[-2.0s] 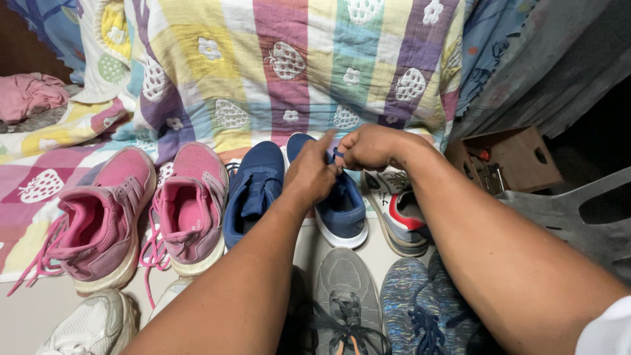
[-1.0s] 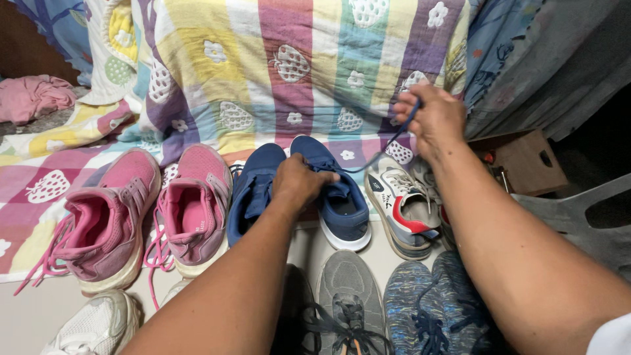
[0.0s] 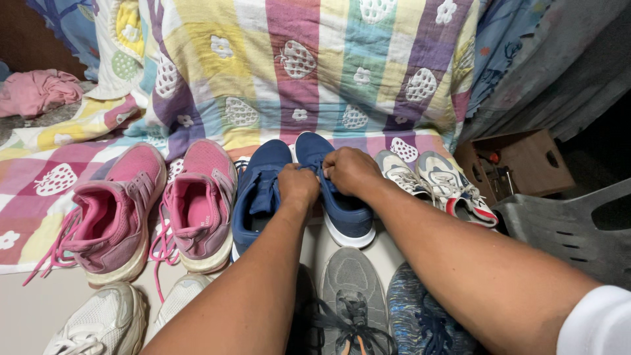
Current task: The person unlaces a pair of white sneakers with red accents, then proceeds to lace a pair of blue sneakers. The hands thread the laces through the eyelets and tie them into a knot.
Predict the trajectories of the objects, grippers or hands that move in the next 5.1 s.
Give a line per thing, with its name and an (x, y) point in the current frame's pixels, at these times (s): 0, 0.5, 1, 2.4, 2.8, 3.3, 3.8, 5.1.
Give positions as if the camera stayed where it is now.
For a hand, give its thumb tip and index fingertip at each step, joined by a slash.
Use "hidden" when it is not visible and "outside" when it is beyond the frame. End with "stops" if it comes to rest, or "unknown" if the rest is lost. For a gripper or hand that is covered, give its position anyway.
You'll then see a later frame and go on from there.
navy blue shoelace: (319, 172) (325, 166) (313, 168) (332, 170) (332, 167) (329, 164) (322, 162) (337, 158)
left hand: (314, 175)/(308, 168) (304, 159)/(303, 166) (293, 145)/(300, 156) (336, 183)/(312, 173) (318, 168)/(313, 165) (313, 163)/(309, 162) (296, 122)/(289, 133) (331, 152)/(333, 147)
right hand: (324, 172)/(326, 171) (330, 162)/(330, 158) (318, 165)/(319, 167) (347, 172)/(354, 168) (352, 173)/(348, 163) (338, 191)/(341, 179) (337, 178)/(344, 171) (338, 158)/(332, 154)

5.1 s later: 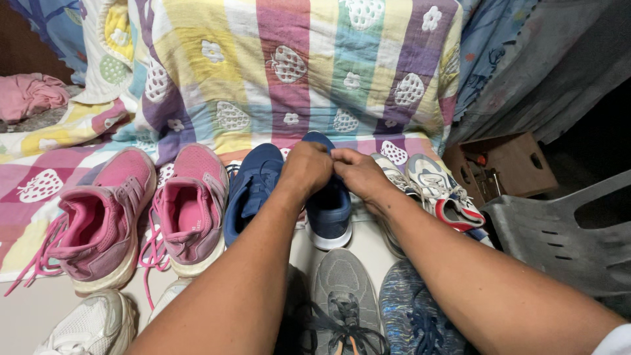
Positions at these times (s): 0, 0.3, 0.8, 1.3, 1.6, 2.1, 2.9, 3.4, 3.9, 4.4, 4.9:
navy blue shoelace: (330, 164) (330, 165) (313, 171) (305, 161) (323, 149) (322, 166) (319, 169) (338, 171) (343, 173) (343, 172) (338, 166)
left hand: (324, 158)/(326, 153) (328, 154)/(333, 146) (311, 141)/(317, 132) (282, 120)/(282, 115) (321, 126)/(323, 118) (256, 141)/(257, 134) (307, 146)/(304, 151) (326, 162)/(322, 161) (330, 171)/(331, 170) (332, 175)/(339, 169) (321, 179)/(307, 145)
right hand: (331, 163)/(324, 160) (335, 159)/(330, 154) (333, 155)/(332, 155) (317, 162)/(314, 158) (315, 166)/(309, 156) (367, 153)/(363, 153) (337, 170)/(330, 159) (346, 176)/(345, 179) (347, 177)/(344, 181) (354, 176)/(343, 166) (370, 139)/(370, 141)

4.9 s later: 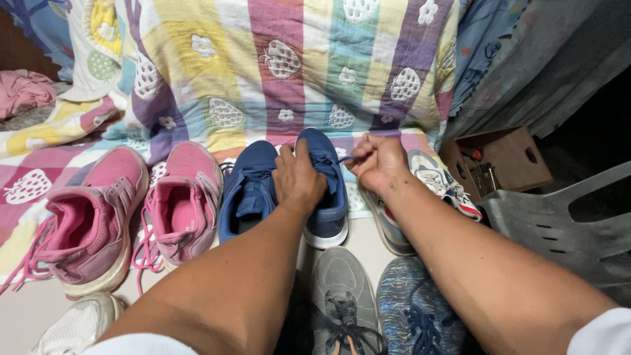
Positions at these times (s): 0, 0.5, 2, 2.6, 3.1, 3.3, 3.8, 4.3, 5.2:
navy blue shoelace: (333, 162) (324, 167) (315, 174) (328, 167) (326, 171) (322, 173) (321, 174) (322, 168) (320, 168)
left hand: (316, 175)/(301, 140) (321, 183)/(285, 146) (272, 142)/(262, 108) (294, 157)/(293, 126) (300, 172)/(291, 158) (300, 174)/(295, 173) (296, 164)/(291, 165) (292, 160)/(290, 164) (313, 180)/(305, 159)
right hand: (365, 133)/(365, 136) (330, 174)/(343, 183) (320, 171)/(336, 175) (343, 142)/(334, 143) (336, 164)/(344, 175) (332, 178)/(345, 190) (334, 194)/(344, 202) (335, 171)/(343, 179) (333, 175)/(340, 158)

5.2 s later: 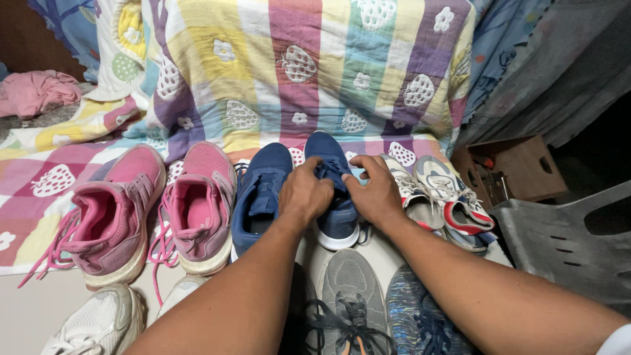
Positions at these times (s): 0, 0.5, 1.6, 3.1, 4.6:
navy blue shoelace: (332, 172) (343, 180) (367, 123) (329, 172) (333, 170)
left hand: (325, 182)/(318, 162) (326, 177)/(322, 170) (381, 151)/(380, 152) (338, 205)/(329, 201) (341, 178)/(349, 176)
right hand: (345, 178)/(353, 162) (349, 185)/(353, 188) (384, 78)/(378, 58) (345, 207)/(335, 208) (349, 172)/(345, 169)

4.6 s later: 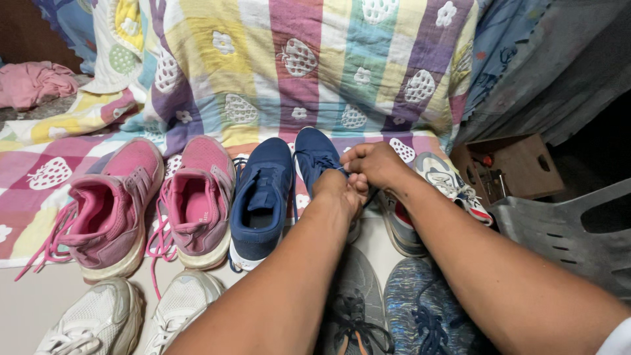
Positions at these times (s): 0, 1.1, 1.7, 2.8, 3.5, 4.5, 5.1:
navy blue shoelace: (334, 166) (330, 164) (331, 164) (329, 164) (323, 160) (319, 165) (316, 163)
left hand: (342, 174)/(350, 172) (347, 181)/(348, 171) (336, 177)/(343, 177) (348, 178)/(357, 174) (322, 161)/(324, 165) (316, 181)/(314, 185) (313, 181)/(315, 184)
right hand: (350, 167)/(346, 164) (347, 173)/(341, 174) (346, 170)/(345, 171) (345, 170)/(339, 173) (336, 169)/(333, 167) (328, 169)/(329, 168) (325, 172)/(328, 172)

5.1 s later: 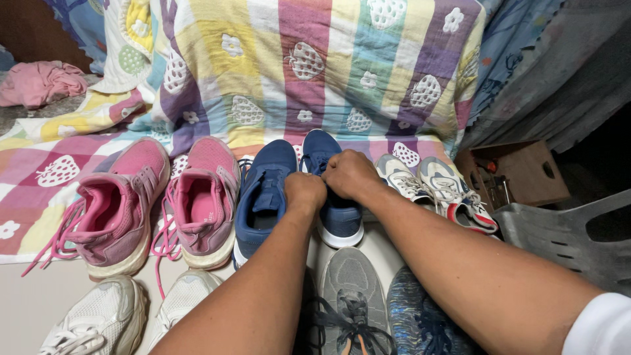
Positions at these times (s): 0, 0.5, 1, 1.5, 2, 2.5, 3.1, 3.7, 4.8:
navy blue shoelace: (318, 166) (320, 168) (317, 166) (330, 168) (318, 164) (303, 172) (334, 172) (320, 131) (331, 170)
left hand: (314, 183)/(316, 186) (316, 174)/(316, 174) (270, 133)/(279, 138) (305, 163)/(309, 146) (255, 127)/(264, 130) (217, 124)/(216, 126) (329, 160)/(316, 154) (330, 6)/(333, 22) (322, 175)/(315, 169)
right hand: (328, 175)/(331, 175) (328, 174)/(326, 171) (324, 184)/(327, 158) (339, 195)/(359, 164) (346, 196)/(368, 167) (349, 193)/(365, 174) (349, 194)/(355, 188) (348, 194)/(354, 186) (337, 191)/(346, 189)

